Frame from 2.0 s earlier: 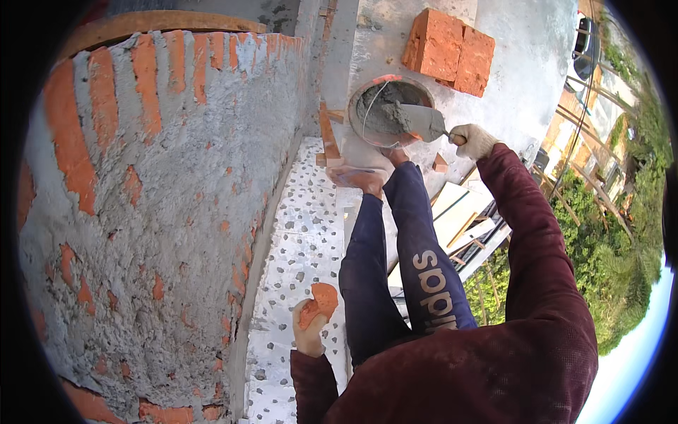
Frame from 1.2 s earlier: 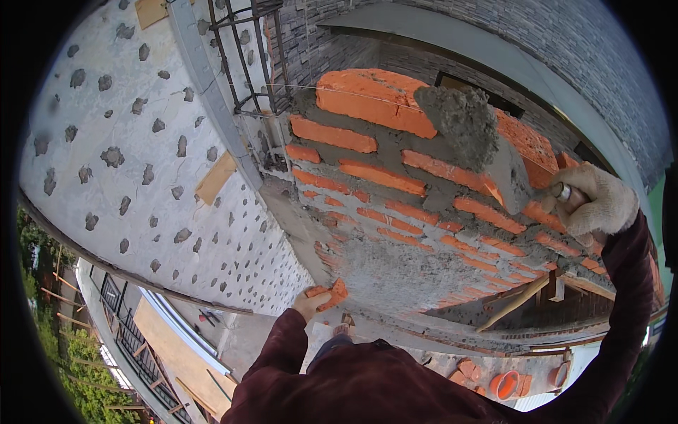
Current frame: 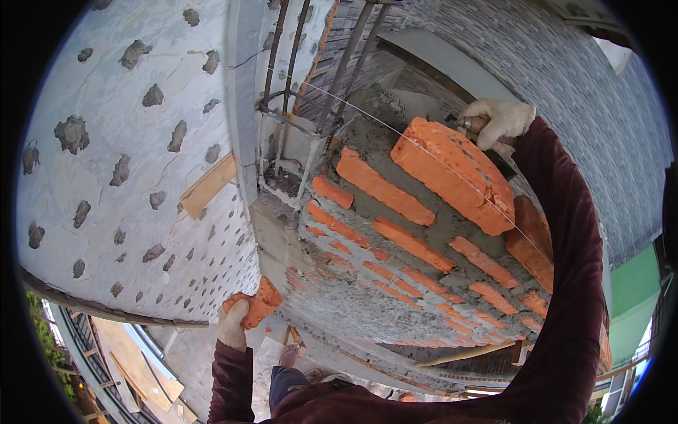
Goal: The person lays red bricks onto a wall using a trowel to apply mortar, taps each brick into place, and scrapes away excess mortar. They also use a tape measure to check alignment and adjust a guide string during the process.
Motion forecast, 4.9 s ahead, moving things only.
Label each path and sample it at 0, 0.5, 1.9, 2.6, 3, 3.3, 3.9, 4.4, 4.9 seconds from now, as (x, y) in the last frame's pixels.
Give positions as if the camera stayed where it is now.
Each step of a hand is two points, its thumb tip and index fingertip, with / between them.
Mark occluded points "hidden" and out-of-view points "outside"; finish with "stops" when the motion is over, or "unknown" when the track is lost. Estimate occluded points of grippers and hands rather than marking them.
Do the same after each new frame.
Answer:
steel trowel with wooden handle: (426, 109) (426, 103) (479, 96) (305, 30) (466, 11) outside (359, 14) (354, 17) (354, 23)
broken red half brick: (255, 303) (302, 251) (318, 169) (343, 152) (443, 63) (445, 63) (396, 90) (389, 91) (387, 97)
left hand: (243, 301)/(251, 303) (290, 248)/(298, 242) (308, 154)/(306, 157) (359, 144)/(370, 127) (464, 54)/(447, 62) (333, 122)/(306, 87) (329, 116)/(323, 69) (364, 106)/(380, 58) (366, 104)/(380, 66)
right hand: (487, 147)/(469, 140) (488, 144)/(487, 134) (552, 120)/(533, 91) (356, 220)/(408, 118) (447, 93)/(468, 66) (450, 90)/(463, 61) (407, 108)/(442, 99) (394, 109)/(424, 96) (393, 109)/(412, 94)

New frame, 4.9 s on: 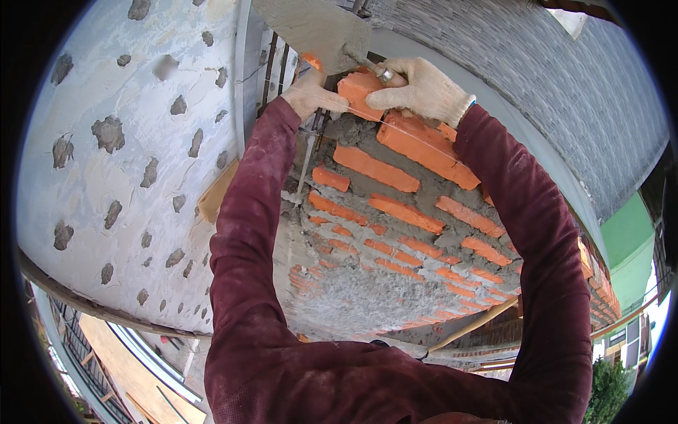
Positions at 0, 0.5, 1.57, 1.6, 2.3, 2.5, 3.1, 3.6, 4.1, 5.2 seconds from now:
steel trowel with wooden handle: (331, 38) (458, 33) (422, 98) (423, 99) (422, 94) (427, 90) (425, 80) (392, 68) (384, 84) (370, 87)
broken red half brick: (362, 94) (350, 94) (348, 107) (348, 108) (349, 104) (351, 103) (350, 102) (355, 100) (352, 102) (353, 105)
left hand: (345, 103)/(351, 69) (331, 104)/(339, 56) (328, 110)/(350, 84) (328, 110)/(350, 84) (329, 110)/(348, 80) (331, 110)/(351, 78) (329, 111)/(349, 78) (334, 111)/(356, 76) (331, 112)/(353, 77) (329, 115)/(350, 79)
right hand: (371, 102)/(383, 89) (471, 68)/(473, 60) (474, 139)/(477, 129) (474, 140)/(478, 130) (471, 133)/(473, 119) (475, 132)/(475, 118) (476, 126)/(478, 111) (430, 30)/(433, 34) (403, 43)/(409, 46) (390, 43)/(398, 49)

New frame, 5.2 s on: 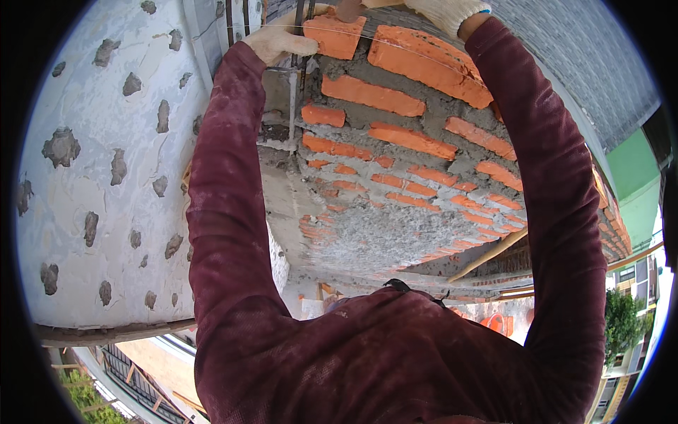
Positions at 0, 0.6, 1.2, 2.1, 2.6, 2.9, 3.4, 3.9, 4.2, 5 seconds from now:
steel trowel with wooden handle: (351, 7) (363, 6) (388, 136) (414, 122) (471, 110) (502, 53) (475, 81) (431, 118) (427, 133) (431, 305)
broken red half brick: (334, 35) (329, 34) (333, 34) (334, 35) (334, 37) (327, 35) (329, 35) (329, 35) (336, 35) (314, 33)
left hand: (309, 49)/(326, 11) (302, 50)/(321, 11) (310, 48)/(328, 11) (315, 52)/(330, 12) (317, 52)/(332, 13) (306, 48)/(323, 11) (297, 46)/(319, 10) (300, 46)/(321, 6) (309, 48)/(333, 11) (291, 42)/(290, 13)
right hand: outside outside (409, 201)/(421, 189) (435, 185)/(438, 181) (471, 186)/(474, 176) (509, 134)/(517, 118) (485, 158)/(495, 142) (450, 189)/(457, 173) (453, 200)/(457, 187) (433, 331)/(434, 330)

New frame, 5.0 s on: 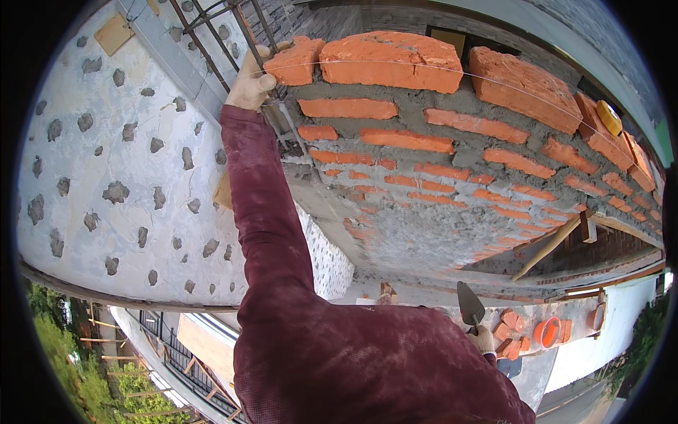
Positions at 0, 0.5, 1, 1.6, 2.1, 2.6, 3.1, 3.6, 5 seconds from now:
steel trowel with wooden handle: (471, 307) (469, 317) (450, 348) (425, 336) (424, 333) (453, 349) (449, 224) (358, 232) (340, 142)
broken red half brick: (293, 61) (295, 57) (246, 47) hidden hidden (230, 41) (297, 62) (304, 59) (292, 65)
left hand: (270, 79)/(272, 49) (261, 77)/(261, 55) (228, 55)/(229, 41) unknown
right hand: (470, 335)/(473, 334) (466, 335)/(467, 336) (444, 363)/(444, 363) (421, 346)/(421, 347) (417, 346)/(418, 346) (454, 372)/(454, 373) (500, 256)/(494, 238) (427, 230)/(414, 215) (372, 193)/(374, 163)

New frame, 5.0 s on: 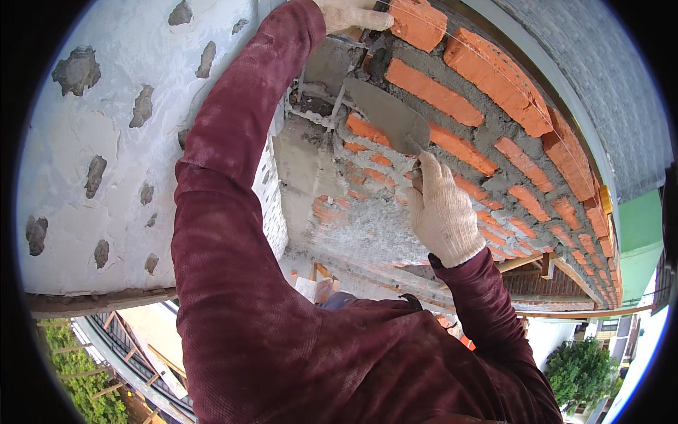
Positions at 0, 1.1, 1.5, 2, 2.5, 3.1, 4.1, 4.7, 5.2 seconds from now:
steel trowel with wooden handle: (397, 122) (541, 53) (586, 100) (428, 336) (373, 327) (365, 325) (554, 240) (524, 46) (505, 64)
left hand: (392, 21)/(412, 14) (373, 16)/(392, 4) (382, 37)/outside (324, 245)/(322, 240) (297, 318)/(307, 311) (304, 324)/(311, 314) (399, 48)/outside (397, 39)/(412, 13) (400, 41)/(411, 18)
right hand: (415, 189)/(427, 159) (563, 141)/(573, 109) (576, 196)/(591, 171) (421, 358)/(419, 357) (372, 335)/(369, 336) (356, 341)/(358, 339) (583, 303)/(568, 284) (569, 118)/(566, 105) (557, 96)/(547, 95)

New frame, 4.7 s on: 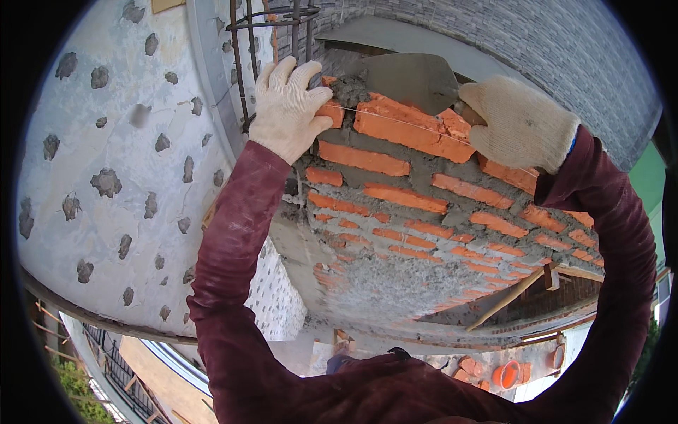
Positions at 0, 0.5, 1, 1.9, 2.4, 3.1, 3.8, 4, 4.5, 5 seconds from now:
steel trowel with wooden handle: (418, 83) (405, 109) (390, 86) (398, 36) (392, 23) (376, 35) (394, 44) (388, 34) (391, 32) (401, 34)
left hand: (324, 120)/(326, 96) (327, 121)/(328, 99) (327, 119)/(330, 97) (332, 111)/(329, 97) (333, 118)/(339, 95) stops
right hand: (482, 129)/(482, 116) (457, 114)/(458, 117) (471, 82)/(448, 60) (494, 27)/(450, 9) (481, 13)/outside (481, 22)/outside (481, 26)/(450, 7) (491, 9)/outside (486, 14)/outside (487, 15)/outside

